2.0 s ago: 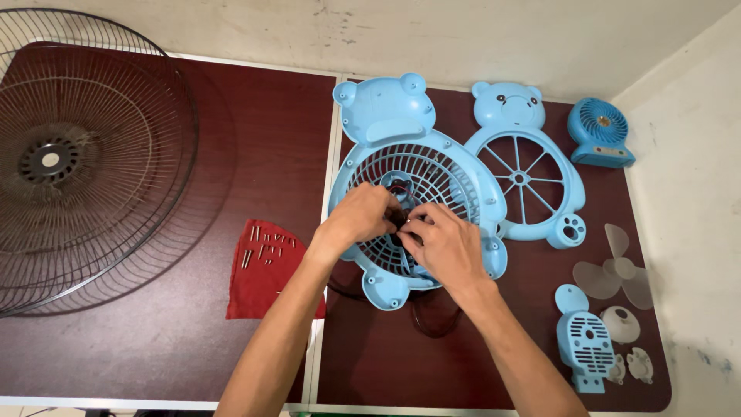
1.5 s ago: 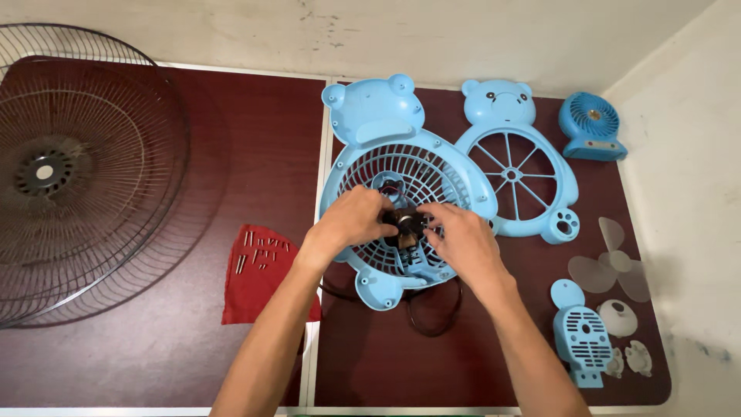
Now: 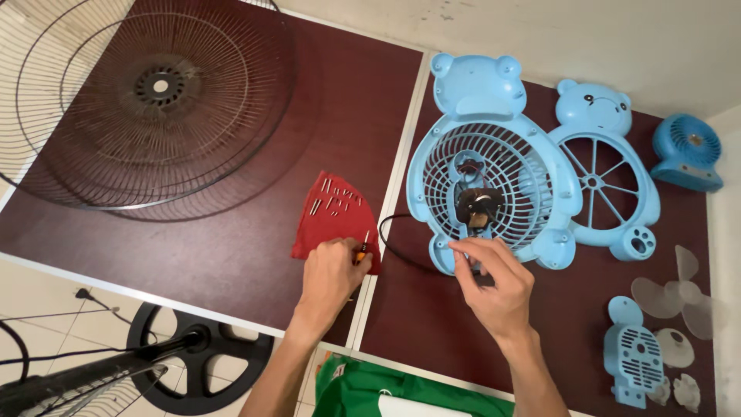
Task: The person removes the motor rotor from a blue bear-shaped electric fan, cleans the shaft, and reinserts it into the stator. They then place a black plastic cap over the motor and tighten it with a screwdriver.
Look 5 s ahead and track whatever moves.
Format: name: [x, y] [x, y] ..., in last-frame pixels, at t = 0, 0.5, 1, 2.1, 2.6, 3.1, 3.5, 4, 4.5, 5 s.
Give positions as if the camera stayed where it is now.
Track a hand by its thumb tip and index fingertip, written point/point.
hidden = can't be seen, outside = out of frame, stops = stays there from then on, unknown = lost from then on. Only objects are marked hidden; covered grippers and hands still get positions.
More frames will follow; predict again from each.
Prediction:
orange and black screwdriver: [361, 253] [478, 258] [580, 243] [551, 211] [539, 201] [541, 204] [539, 202] [536, 209] [539, 219] [529, 215]
left hand: [370, 255]/[359, 247] [479, 235]/[472, 228] [519, 196]/[509, 175] [495, 199]/[484, 201] [497, 199]/[488, 200] [496, 198]/[486, 200] [494, 201]/[482, 201] [490, 204]/[488, 200] stops
right hand: [457, 252]/[455, 242] [459, 285]/[475, 268] [571, 246]/[588, 232] [545, 215]/[555, 201] [527, 209]/[542, 185] [533, 212]/[537, 192] [534, 212]/[549, 200] [530, 223]/[538, 206] [536, 228]/[555, 214] [534, 225]/[543, 213]

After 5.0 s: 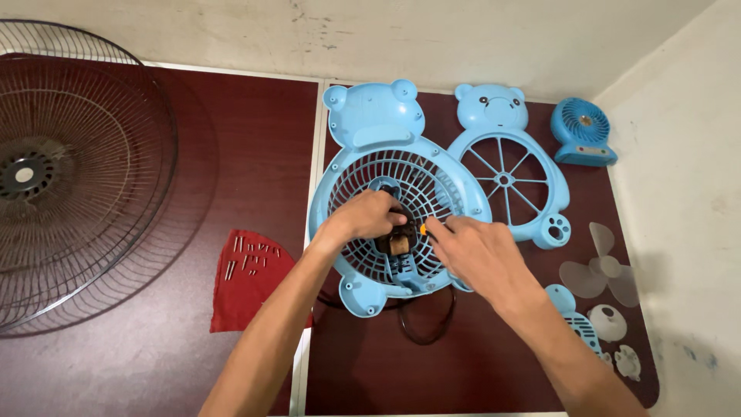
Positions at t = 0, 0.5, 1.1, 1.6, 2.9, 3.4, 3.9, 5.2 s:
orange and black screwdriver: [428, 231] [431, 231] [435, 228] [425, 230] [417, 253] [404, 253] [408, 248] [412, 242]
left hand: [403, 220]/[400, 214] [403, 221]/[398, 214] [405, 220]/[401, 214] [405, 221]/[398, 217] [381, 235]/[399, 212] [380, 239]/[397, 213] [382, 238]/[397, 212] [388, 237]/[398, 214]
right hand: [435, 240]/[440, 226] [441, 241]/[436, 225] [447, 241]/[431, 227] [427, 235]/[436, 233] [411, 260]/[413, 245] [403, 259]/[404, 248] [407, 252]/[406, 240] [408, 250]/[415, 232]

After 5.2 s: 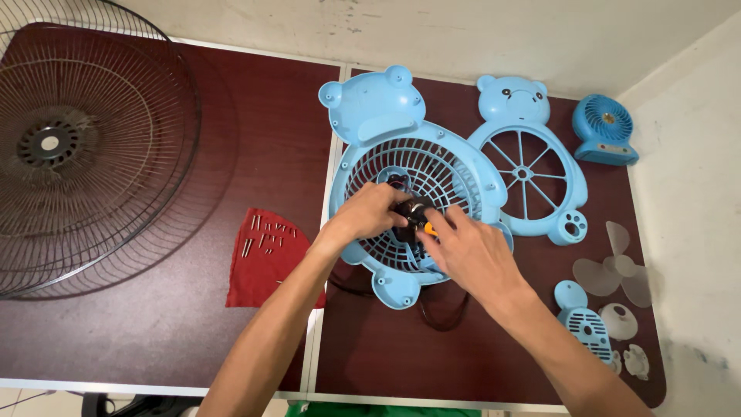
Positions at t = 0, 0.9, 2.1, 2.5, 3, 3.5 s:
right hand: [424, 237]/[433, 219] [429, 241]/[441, 222] [426, 237]/[439, 231] [423, 236]/[441, 233] [427, 237]/[430, 226] [420, 237]/[432, 231]

